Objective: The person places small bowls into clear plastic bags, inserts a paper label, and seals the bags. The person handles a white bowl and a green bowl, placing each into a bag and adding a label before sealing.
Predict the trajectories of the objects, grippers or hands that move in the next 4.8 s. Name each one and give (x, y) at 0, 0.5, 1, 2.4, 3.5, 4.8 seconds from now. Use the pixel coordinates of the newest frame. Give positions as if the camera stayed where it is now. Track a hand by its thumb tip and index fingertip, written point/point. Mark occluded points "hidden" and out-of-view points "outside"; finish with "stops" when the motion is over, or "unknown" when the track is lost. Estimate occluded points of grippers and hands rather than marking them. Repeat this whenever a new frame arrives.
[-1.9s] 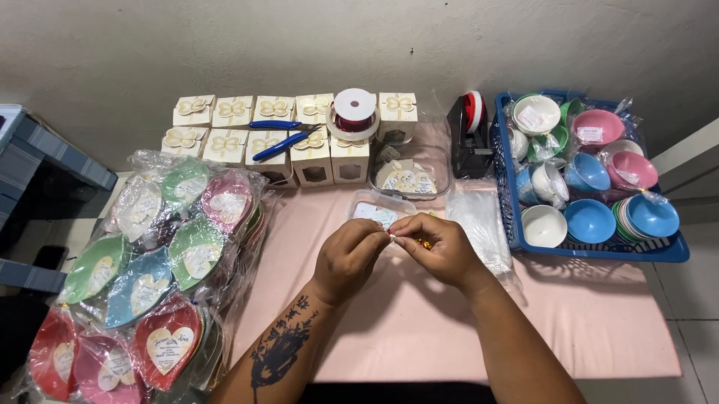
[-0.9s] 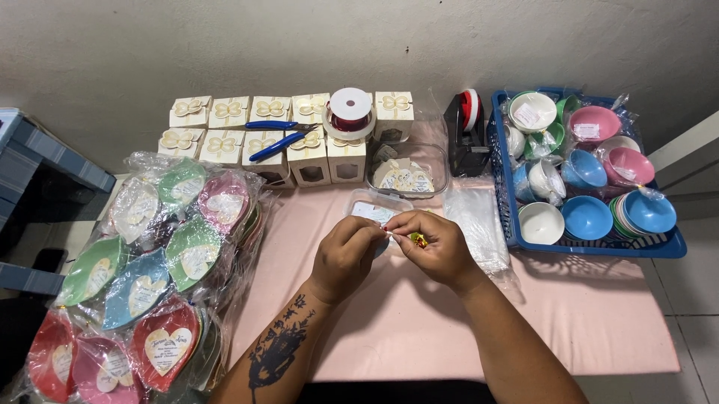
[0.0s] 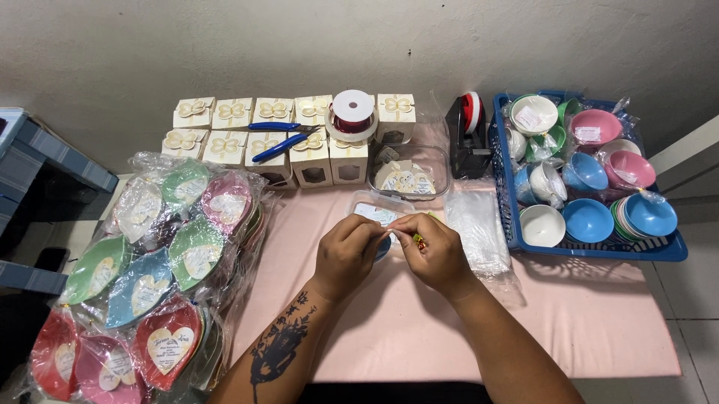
blue bowl in clear bag: (382, 246) (379, 259) (373, 267) (419, 223) (597, 161) (597, 161)
left hand: (383, 231)/(382, 232) (381, 228)/(380, 221) (374, 220)/(381, 224) (346, 229)/(354, 201) (358, 225)/(366, 212) (456, 284)/(479, 257)
right hand: (396, 230)/(398, 230) (401, 228)/(391, 218) (393, 244)/(392, 247) (456, 220)/(447, 216) (593, 225)/(582, 222) (485, 271)/(480, 248)

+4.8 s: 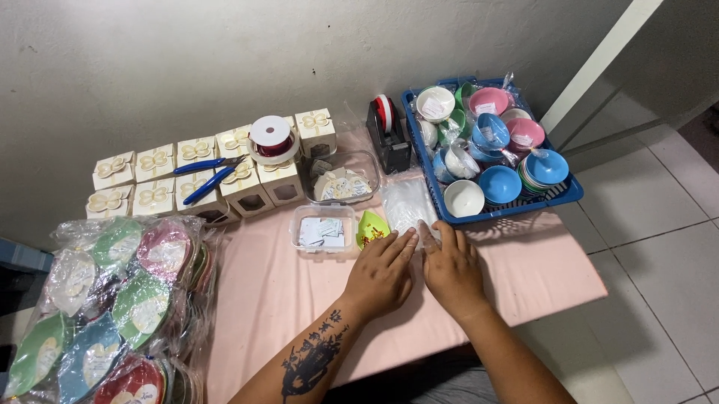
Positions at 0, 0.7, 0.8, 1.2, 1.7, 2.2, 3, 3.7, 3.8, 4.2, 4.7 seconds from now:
clear plastic bag: hidden hidden hidden (416, 228) (443, 258) (412, 260) (348, 235) (344, 235) (344, 235) (324, 239) (326, 238)
left hand: (406, 269)/(418, 238) (404, 276)/(418, 255) (403, 274)/(415, 257) (406, 273)/(415, 256) (413, 274)/(410, 252) (394, 258)/(408, 231) (343, 233)/(352, 225) (342, 232)/(353, 226) (344, 232)/(353, 228) (328, 231)/(341, 229) (327, 234)/(340, 233)
right hand: (430, 250)/(421, 230) (433, 247)/(430, 241) (437, 249)/(430, 244) (436, 251)/(433, 249) (480, 271)/(468, 271) (439, 248)/(432, 244) (348, 229)/(348, 193) (356, 209)/(349, 200) (354, 212)/(350, 197) (402, 188)/(397, 184) (491, 183)/(490, 175)

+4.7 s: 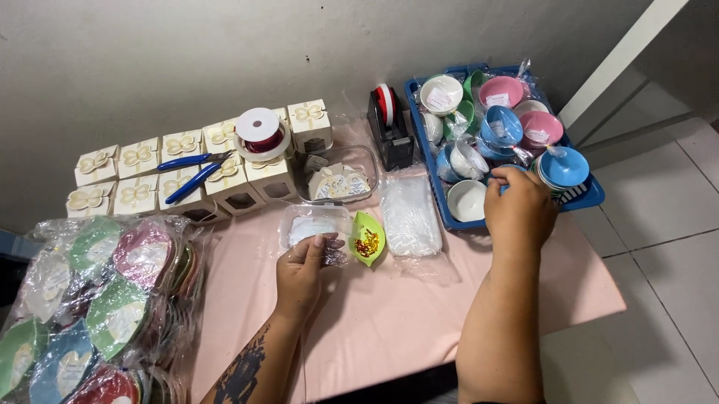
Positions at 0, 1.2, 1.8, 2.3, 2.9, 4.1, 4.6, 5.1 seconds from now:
small white bowl: (469, 201) (380, 216) (360, 226) (361, 227) (358, 230) (335, 234) (341, 225) (335, 230)
clear plastic bag: (316, 241) (303, 242) (303, 241) (305, 242) (305, 244) (314, 246) (326, 230) (328, 229)
left hand: (317, 237)/(331, 236) (311, 232)/(325, 230) (301, 229)/(318, 224) (304, 229)/(318, 219) (313, 231)/(323, 223) (350, 242)/(340, 221) (322, 233)/(315, 211) (316, 230)/(314, 212)
right hand: (497, 183)/(497, 175) (402, 202)/(403, 206) (382, 214)/(381, 219) (383, 216)/(382, 218) (380, 217)/(378, 220) (344, 228)/(341, 214) (358, 208)/(350, 204) (362, 215)/(359, 211)

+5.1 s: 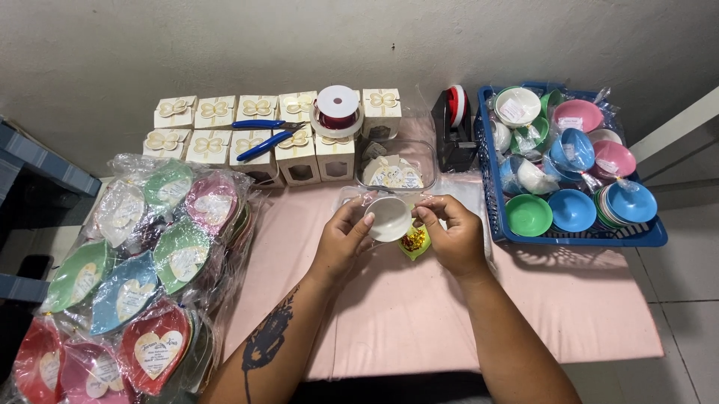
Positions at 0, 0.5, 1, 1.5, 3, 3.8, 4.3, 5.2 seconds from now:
small white bowl: (388, 219) (382, 225) (328, 197) (330, 200) (364, 216) (364, 218) (364, 217) (371, 206)
clear plastic bag: (383, 217) (389, 221) (341, 184) (342, 184) (371, 204) (372, 206) (368, 209) (377, 205)
small white paper label: hidden hidden hidden hidden (407, 201) (388, 208) (379, 214) (372, 214)
left hand: (371, 215)/(369, 197) (376, 219)/(375, 195) (315, 200)/(311, 183) (316, 201)/(314, 184) (357, 211)/(352, 190) (361, 215)/(351, 187) (358, 216)/(343, 182) (351, 213)/(330, 178)
right hand: (421, 210)/(418, 205) (410, 215)/(418, 218) (412, 213)/(407, 203) (370, 217)/(363, 215) (419, 196)/(416, 188) (400, 206)/(395, 201) (392, 209)/(392, 199) (407, 192)/(407, 188)

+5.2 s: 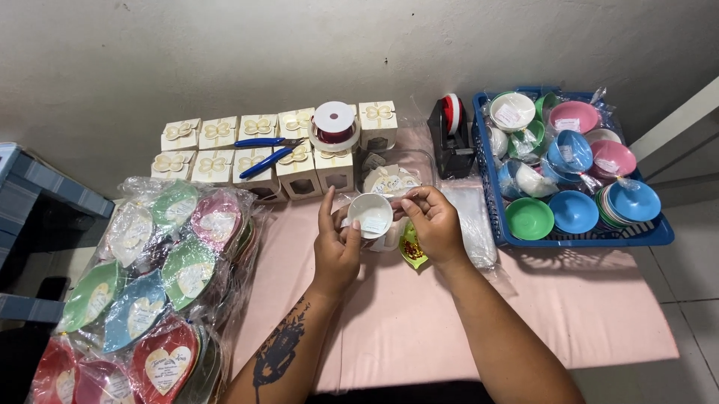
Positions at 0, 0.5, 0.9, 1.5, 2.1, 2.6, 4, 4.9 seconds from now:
small white bowl: (370, 215) (375, 222) (368, 232) (357, 227) (372, 237) (370, 242) stops
clear plastic bag: (376, 214) (382, 216) (379, 220) (367, 223) (383, 234) (373, 237) stops
left hand: (351, 224)/(329, 190) (380, 239)/(348, 195) (392, 245)/(369, 202) (340, 229)/(351, 202) (369, 240)/(378, 221) (383, 251)/(372, 205) (369, 236)/(369, 229) (372, 234)/(371, 231)
right hand: (405, 201)/(405, 196) (409, 200)/(408, 197) (405, 199)/(398, 204) (377, 238)/(376, 217) (380, 244)/(387, 235) (384, 228)/(388, 228) (382, 230)/(381, 228) (373, 239)/(374, 224)

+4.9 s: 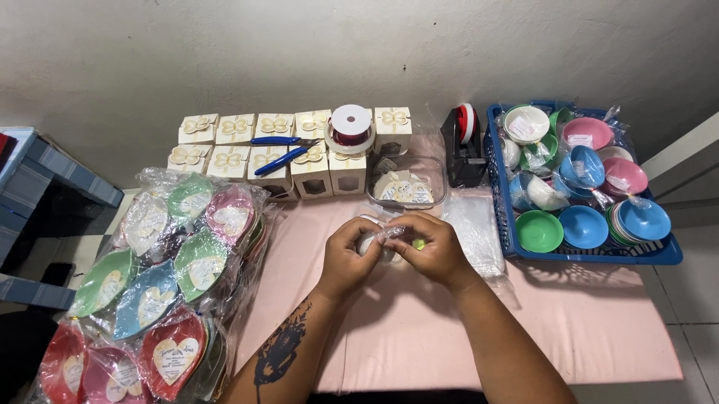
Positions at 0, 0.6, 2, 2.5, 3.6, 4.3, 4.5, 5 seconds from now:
small white bowl: (376, 245) (384, 239) (383, 253) (389, 273) (378, 251) (384, 249) (384, 247) hidden
clear plastic bag: (385, 238) (388, 235) (388, 248) (391, 267) (387, 238) (388, 238) (389, 236) (391, 232)
left hand: (383, 238)/(382, 235) (376, 234)/(384, 222) (392, 251)/(392, 247) (393, 260)/(411, 260) (381, 244)/(388, 222) (393, 248)/(389, 214) (394, 246)/(389, 218) (387, 237)/(390, 225)
right hand: (384, 242)/(385, 228) (402, 227)/(399, 208) (408, 239)/(398, 250) (400, 243)/(394, 257) (399, 230)/(392, 220) stops

